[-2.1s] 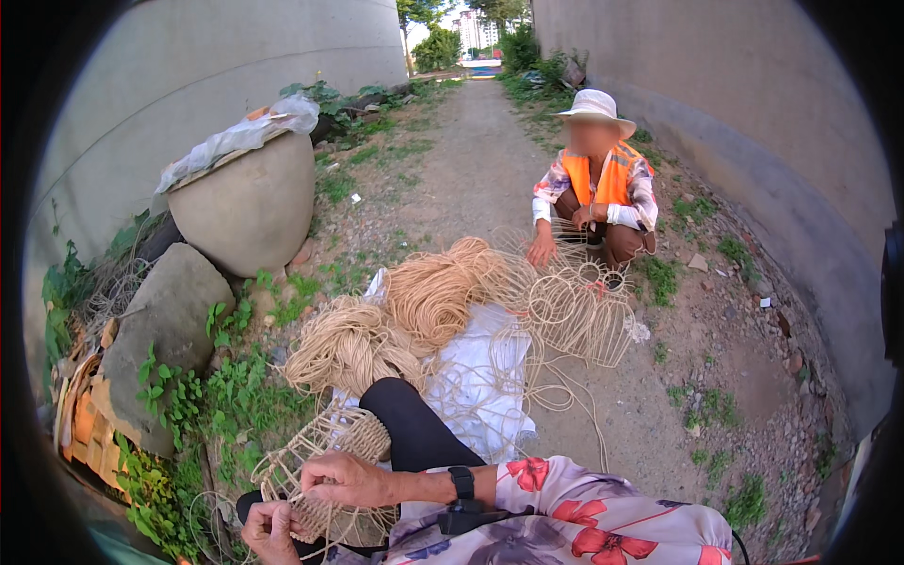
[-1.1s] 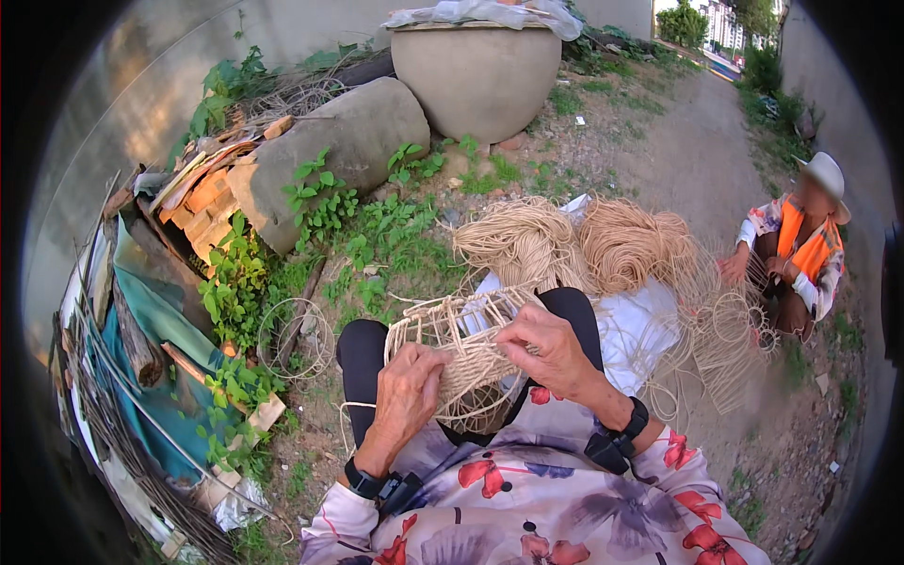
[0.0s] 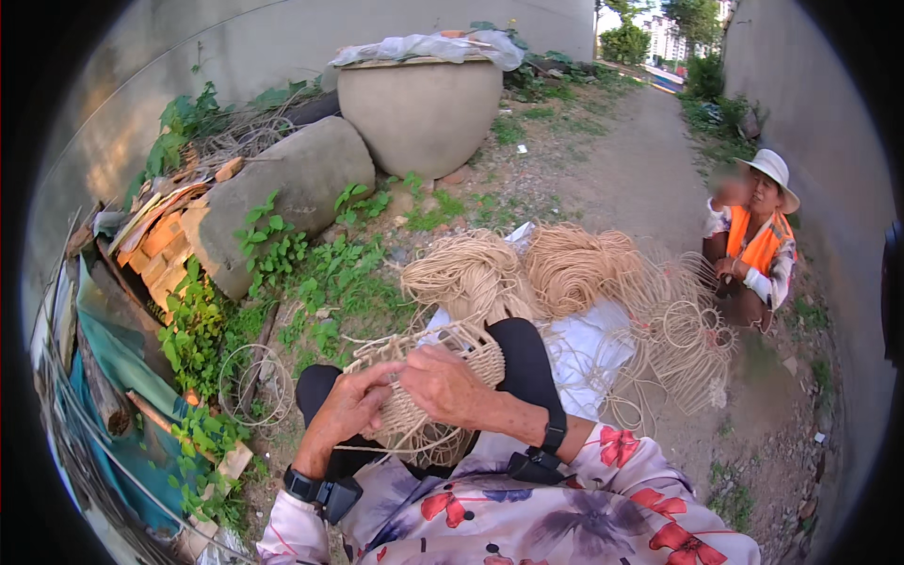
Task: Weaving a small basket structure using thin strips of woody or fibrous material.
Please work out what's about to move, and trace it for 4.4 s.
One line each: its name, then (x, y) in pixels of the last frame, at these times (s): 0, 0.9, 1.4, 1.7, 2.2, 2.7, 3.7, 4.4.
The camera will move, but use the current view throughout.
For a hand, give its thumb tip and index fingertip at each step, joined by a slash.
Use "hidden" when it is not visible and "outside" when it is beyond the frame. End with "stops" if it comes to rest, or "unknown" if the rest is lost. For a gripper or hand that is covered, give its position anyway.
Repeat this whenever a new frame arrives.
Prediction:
left hand: (383, 397)/(397, 370) (366, 405)/(375, 369) (369, 405)/(375, 366) (371, 406)/(378, 365) (393, 385)/(406, 349) (383, 368)/(402, 346) (388, 388)/(388, 388) (390, 385)/(385, 384)
right hand: (409, 390)/(403, 384) (394, 397)/(394, 383) (396, 391)/(386, 371) (393, 390)/(389, 376) (419, 389)/(422, 382) (393, 393)/(392, 394) (420, 377)/(418, 363) (637, 340)/(652, 323)

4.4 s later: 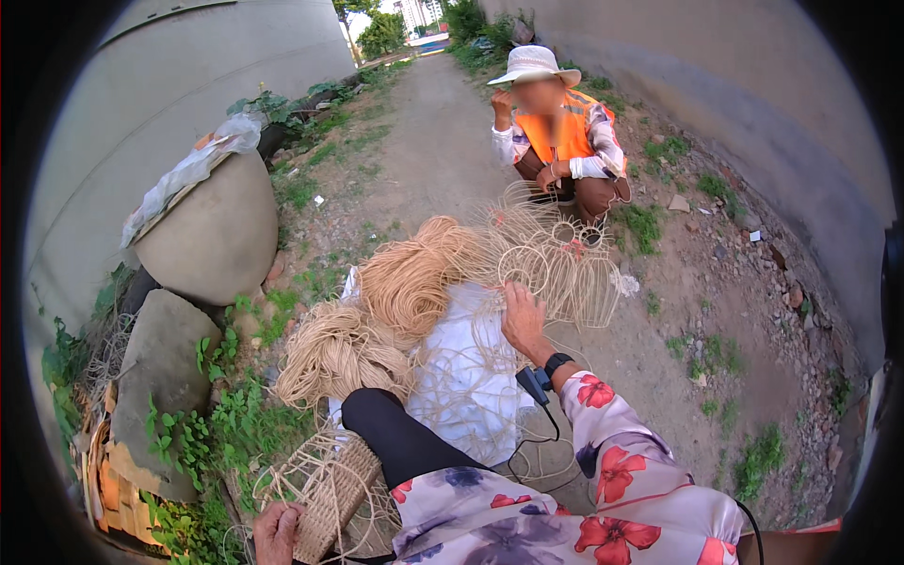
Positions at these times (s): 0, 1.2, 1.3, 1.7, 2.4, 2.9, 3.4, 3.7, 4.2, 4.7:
right hand: (506, 310)/(509, 285) (400, 470)/(421, 460) stops

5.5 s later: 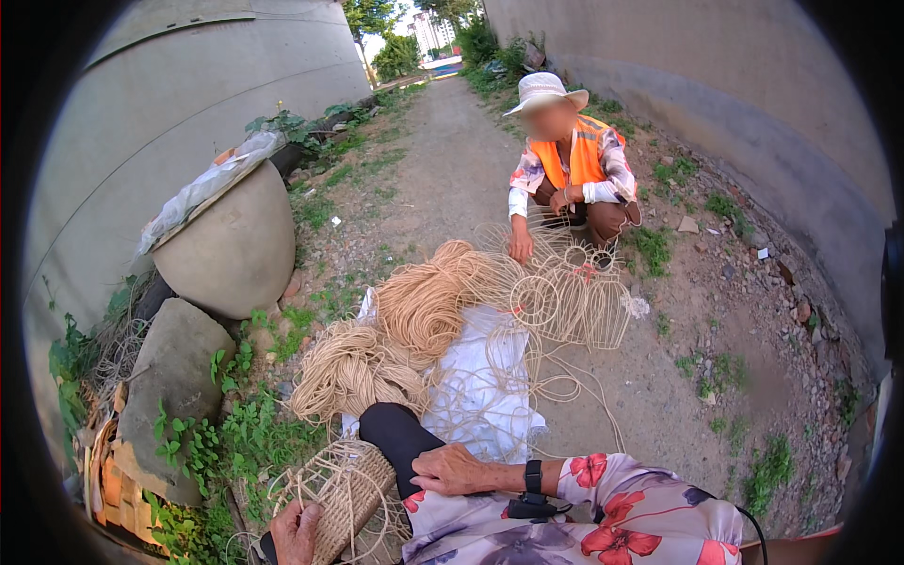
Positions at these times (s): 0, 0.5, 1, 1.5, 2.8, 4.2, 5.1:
small partly woven basket: (340, 496) (336, 506) (331, 511) (334, 503) (314, 518) (319, 532) (342, 514)
left hand: (313, 508)/(315, 515) (296, 517)/(299, 514) (270, 557)/outside (287, 552)/(301, 561) (281, 564)/outside (316, 530)/(302, 506) (319, 534)/(307, 501)
right hand: (416, 483)/(431, 475) (420, 484)/(435, 476) (439, 414)/(442, 397) (510, 346)/(524, 316) (296, 469)/(291, 468) (323, 506)/(315, 504) (324, 519)/(317, 514)

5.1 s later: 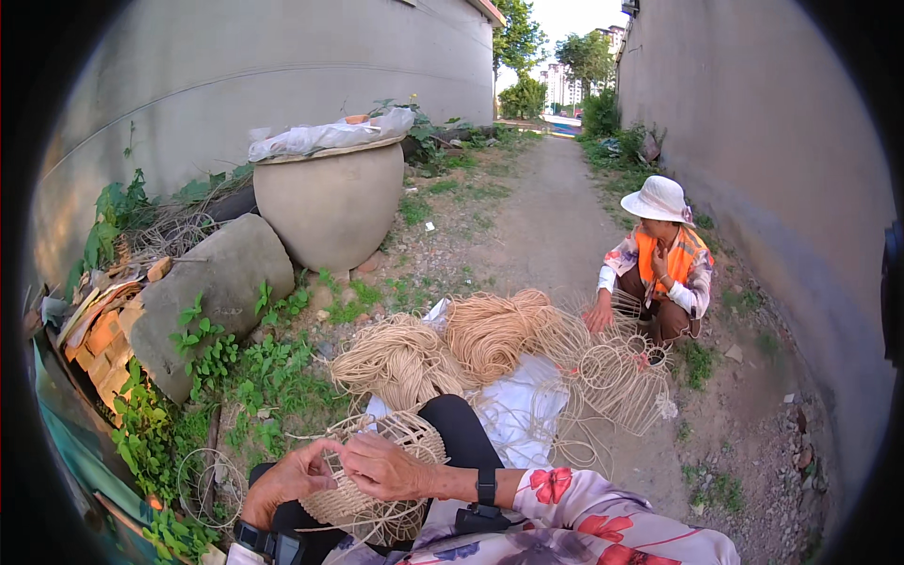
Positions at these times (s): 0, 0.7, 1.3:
small partly woven basket: (376, 477) (380, 474) (354, 470)
left hand: (338, 488)/(342, 453) (339, 459)/(347, 444) (292, 469)/(301, 496)
right hand: (356, 475)/(354, 468) (353, 481)/(351, 475) (363, 438)/(364, 418)

